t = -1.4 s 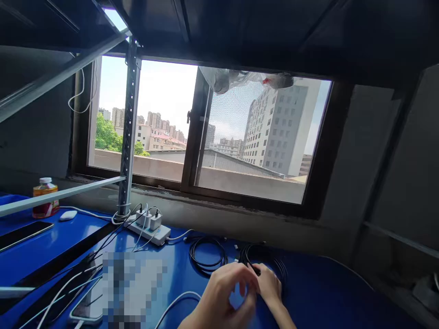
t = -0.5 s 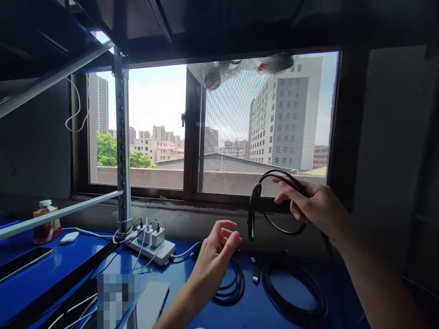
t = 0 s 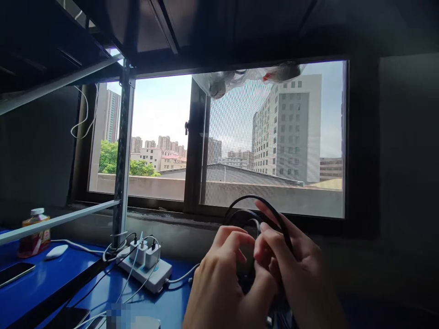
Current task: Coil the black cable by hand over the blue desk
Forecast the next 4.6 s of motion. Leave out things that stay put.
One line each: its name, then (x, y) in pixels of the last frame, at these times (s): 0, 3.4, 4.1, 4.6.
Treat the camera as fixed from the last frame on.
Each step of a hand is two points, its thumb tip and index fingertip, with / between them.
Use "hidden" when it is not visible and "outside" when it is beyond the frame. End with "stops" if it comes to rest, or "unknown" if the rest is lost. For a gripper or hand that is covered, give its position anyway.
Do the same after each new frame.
black HDMI cable: (257, 219) (246, 222) (231, 239) (256, 243)
left hand: (260, 255)/(261, 255) (186, 195)/(190, 235) (219, 205)/(242, 239) (227, 223)/(222, 217)

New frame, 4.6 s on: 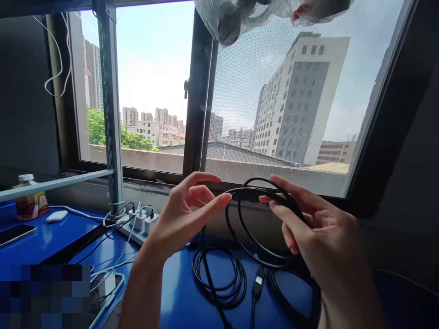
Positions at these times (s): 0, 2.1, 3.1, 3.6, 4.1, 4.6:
black HDMI cable: (264, 219) (285, 212) (302, 211) (271, 192) (255, 192) (249, 195)
left hand: (233, 197)/(225, 190) (248, 192)/(235, 226) (272, 218)/(290, 242) (247, 191)/(245, 185) (235, 184)/(225, 182) (225, 185)/(218, 202)
right hand: (269, 199)/(267, 178) (293, 197)/(301, 183) (298, 211)/(307, 195) (276, 199)/(265, 183) (258, 191)/(285, 161) (258, 191)/(263, 170)

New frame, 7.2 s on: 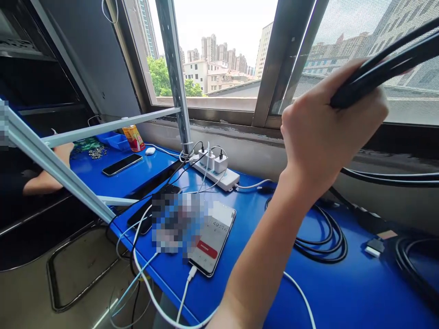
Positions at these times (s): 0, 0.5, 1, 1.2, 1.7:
black HDMI cable: (391, 101) (400, 116) (408, 132) (406, 142) (373, 141)

